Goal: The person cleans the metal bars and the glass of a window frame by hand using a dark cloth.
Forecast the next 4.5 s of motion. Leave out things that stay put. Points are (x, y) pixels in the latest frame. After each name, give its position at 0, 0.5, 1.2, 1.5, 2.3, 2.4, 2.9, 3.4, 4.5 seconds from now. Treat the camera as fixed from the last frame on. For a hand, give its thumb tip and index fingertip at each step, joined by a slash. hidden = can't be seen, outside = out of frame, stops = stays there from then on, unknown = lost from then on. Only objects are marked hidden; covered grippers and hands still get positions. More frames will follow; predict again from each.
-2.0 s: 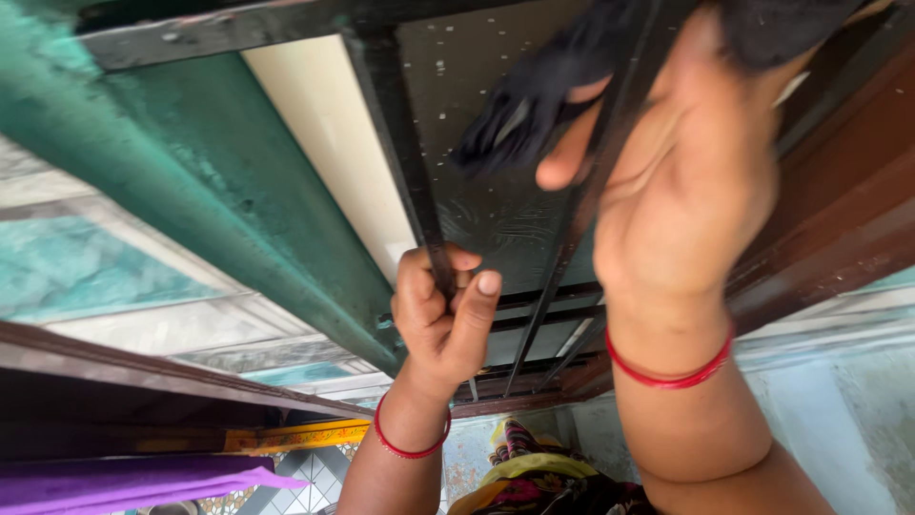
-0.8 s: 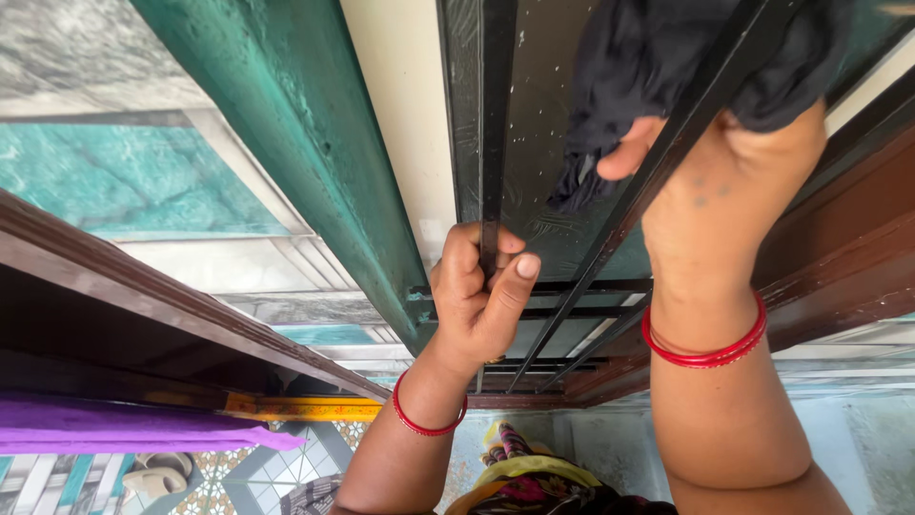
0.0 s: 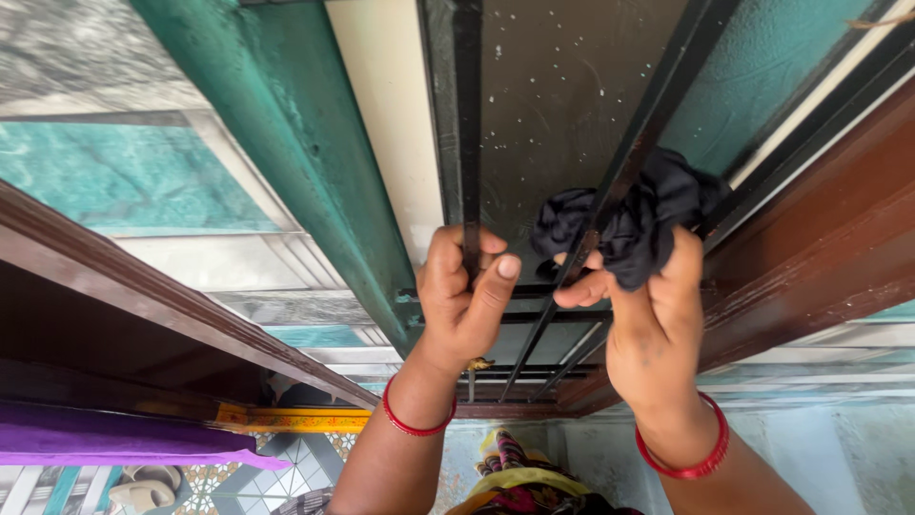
dark cloth: (639, 215) (868, 268) (808, 156) (717, 233) (856, 124) (870, 136) (806, 183) (676, 269) (719, 224)
right hand: (617, 259)/(625, 229) (774, 276)/(774, 249) (705, 130)/(718, 108) (665, 237)/(682, 220) (833, 136)/(832, 110) (840, 119)/(838, 91) (788, 198)/(778, 155) (688, 298)/(690, 264) (758, 207)/(688, 197)

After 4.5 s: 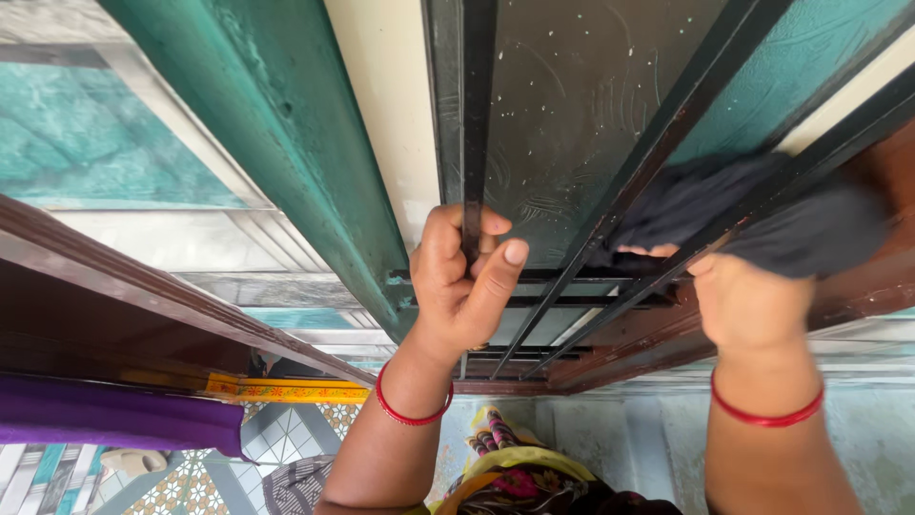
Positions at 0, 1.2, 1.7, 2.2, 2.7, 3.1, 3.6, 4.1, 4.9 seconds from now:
dark cloth: (751, 212) (677, 171) (645, 85) (649, 154) (633, 196) (585, 208) (610, 31) (573, 187) (502, 55)
left hand: (514, 238)/(492, 224) (514, 243)/(491, 227) (508, 245)/(486, 235) (557, 358)/(492, 304) (575, 274)/(519, 197) (590, 259)/(503, 184) (692, 169)/(632, 57) (618, 283)/(551, 220) (618, 287)/(508, 176)
right hand: (797, 193)/(717, 180) (647, 201)/(621, 207) (768, 44)/(682, 90) (782, 69)/(666, 84) (727, 209)/(668, 215) (676, 351)/(679, 314) (617, 314)/(601, 232) (657, 355)/(656, 248) (748, 220)/(632, 104)

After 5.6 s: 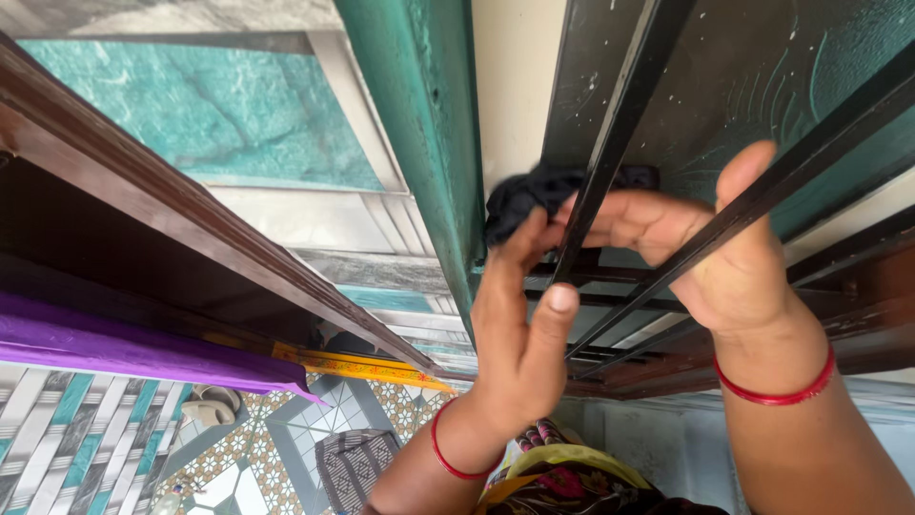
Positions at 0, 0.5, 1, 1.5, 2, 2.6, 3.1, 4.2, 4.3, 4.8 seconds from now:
dark cloth: (543, 193) (510, 81) (495, 190) (509, 200) (548, 190) (530, 216) (513, 54) (231, 508) (366, 355) (636, 61)
left hand: (566, 288)/(534, 223) (645, 254)/(583, 88) (607, 257)/(527, 189) (605, 279)/(532, 194) (613, 257)/(537, 161) (591, 267)/(537, 209) (640, 93)/(529, 17) (546, 312)/(445, 241) (541, 337)/(425, 258) (693, 99)/outside
right hand: (771, 151)/(561, 214) outside/(740, 24) (738, 134)/(566, 200) (776, 208)/(612, 207) (762, 230)/(607, 200) (771, 216)/(601, 222) (739, 268)/(646, 215) (674, 280)/(664, 216) (675, 281)/(670, 216) (658, 278)/(663, 214)

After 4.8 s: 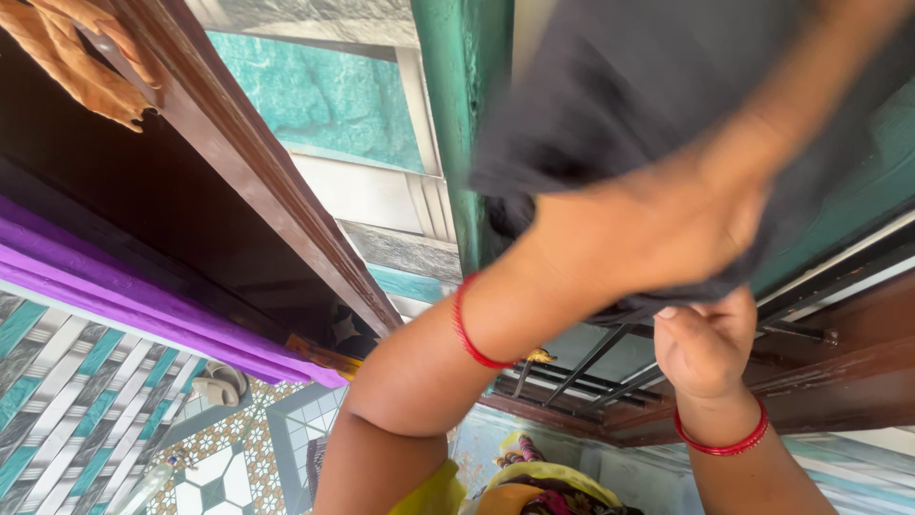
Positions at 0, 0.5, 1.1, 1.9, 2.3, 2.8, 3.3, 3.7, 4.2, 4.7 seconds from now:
dark cloth: (672, 114) (649, 148) (618, 233) (660, 156) (611, 264) (597, 272) (671, 159) (670, 167) (624, 254) (611, 269)
left hand: (716, 152)/(724, 62) (632, 120)/(599, 55) (595, 202)/(608, 176) (642, 97)/(652, 57) (607, 238)/(602, 224) (565, 286)/(554, 253) (630, 138)/(604, 89) (647, 115)/(645, 80) (607, 234)/(599, 220) (563, 279)/(550, 227)
right hand: (670, 310)/(683, 253) (663, 294)/(676, 248) (659, 298)/(677, 248) (617, 290)/(668, 259) (618, 283)/(702, 251) (618, 276)/(693, 241) (611, 275)/(681, 247) (622, 280)/(688, 246) (621, 279)/(685, 242) (598, 288)/(706, 244)

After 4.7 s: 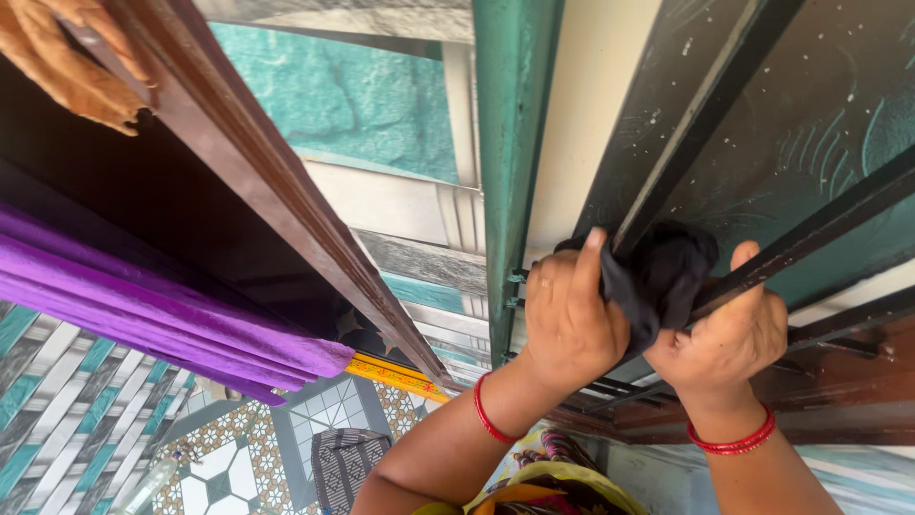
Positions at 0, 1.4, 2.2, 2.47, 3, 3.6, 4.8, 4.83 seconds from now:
dark cloth: (655, 279) (662, 284) (757, 145) (680, 233) (672, 278) (735, 164) (770, 148) (757, 158)
left hand: (597, 287)/(589, 234) (639, 269)/(618, 234) (723, 111)/(726, 43) (666, 200)/(655, 152) (629, 266)/(608, 226) (682, 138)/(689, 70) (762, 97)/(737, 12) (751, 114)/(725, 35)
right hand: (634, 296)/(758, 251) (660, 295)/(771, 254) (665, 283)/(703, 278) (659, 289)/(728, 255) (658, 288)/(760, 255) (667, 288)/(743, 247) (659, 287)/(720, 263) (658, 287)/(729, 258)

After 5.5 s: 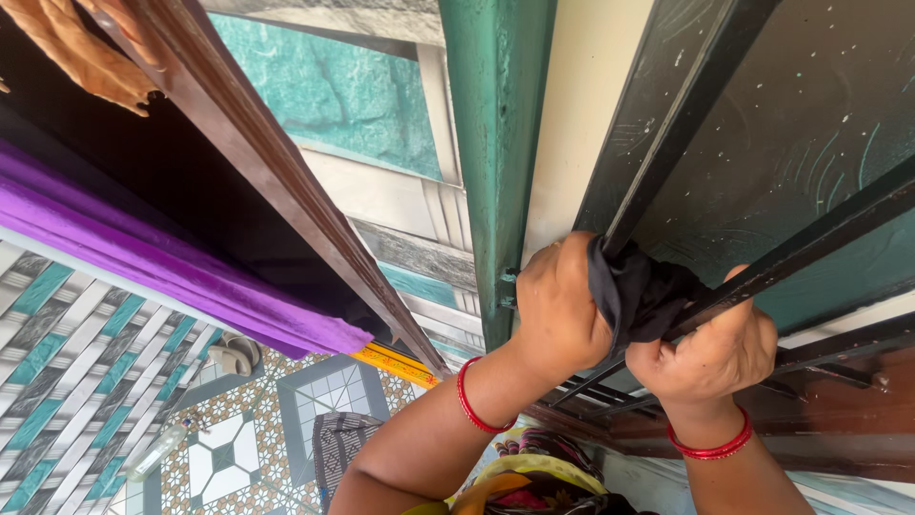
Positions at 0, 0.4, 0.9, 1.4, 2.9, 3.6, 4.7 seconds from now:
dark cloth: (640, 290) (641, 285) (710, 182) (648, 282) (638, 291) (714, 166) (752, 133)
left hand: (633, 271)/(611, 248) (628, 262)/(607, 220) (661, 146)/(662, 83) (627, 263)/(607, 235) (615, 268)/(602, 228) (680, 130)/(669, 57) (655, 133)/(666, 26)

